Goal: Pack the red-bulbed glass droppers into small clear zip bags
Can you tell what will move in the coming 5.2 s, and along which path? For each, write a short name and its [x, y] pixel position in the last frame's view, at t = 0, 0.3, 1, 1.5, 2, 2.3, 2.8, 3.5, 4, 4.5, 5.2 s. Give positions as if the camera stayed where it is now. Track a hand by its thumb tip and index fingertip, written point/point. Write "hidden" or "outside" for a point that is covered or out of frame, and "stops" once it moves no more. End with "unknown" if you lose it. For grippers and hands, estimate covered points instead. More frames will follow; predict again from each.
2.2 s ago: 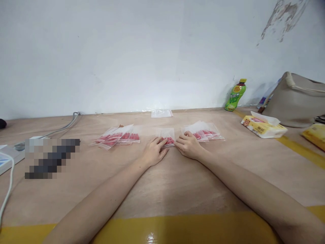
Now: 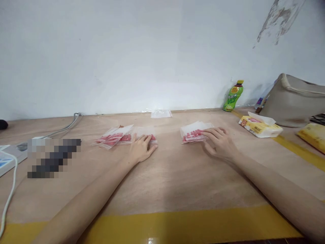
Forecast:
clear zip bag of red droppers: [147, 136] [161, 135] [162, 136] [162, 135] [162, 135] [165, 136] [187, 129] [191, 129] stops
clear zip bag of red droppers: [116, 136] [116, 136] [116, 136] [116, 136] [116, 136] [116, 136] [120, 135] [160, 138] stops
left hand: [157, 146]/[154, 136] [165, 146]/[163, 136] [163, 146]/[164, 141] [170, 141]/[170, 144] [151, 142]/[151, 144] [141, 142]/[142, 139] [127, 137]/[122, 130] [168, 148]/[163, 134] [159, 146]/[162, 142] [161, 149]/[162, 141] [170, 144]/[168, 147]
right hand: [206, 142]/[201, 135] [178, 145]/[175, 144] [174, 139]/[175, 143] [172, 140]/[174, 143] [176, 139]/[177, 142] [178, 139]/[177, 138] [198, 129]/[194, 128] [172, 145]/[169, 142] [169, 151]/[169, 144] [173, 143]/[174, 146] [173, 143]/[174, 147]

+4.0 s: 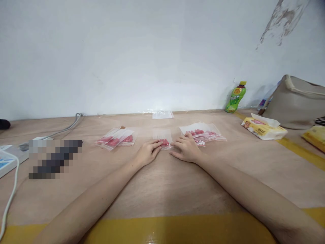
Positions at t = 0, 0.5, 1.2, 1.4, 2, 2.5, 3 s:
clear zip bag of red droppers: [162, 140] [163, 140] [163, 139] [164, 139] [163, 140] [179, 136] [184, 136]
left hand: [161, 147]/[164, 143] [163, 150]/[164, 142] [172, 145]/[170, 149] [168, 145]/[167, 148] [157, 148]/[156, 149] [154, 145]/[153, 143] [119, 141]/[120, 144]
right hand: [171, 152]/[171, 146] [175, 144]/[176, 148] [175, 145]/[176, 148] [176, 144]/[178, 148] [175, 145]/[173, 146] [187, 140]/[185, 142] [189, 144]/[187, 142]

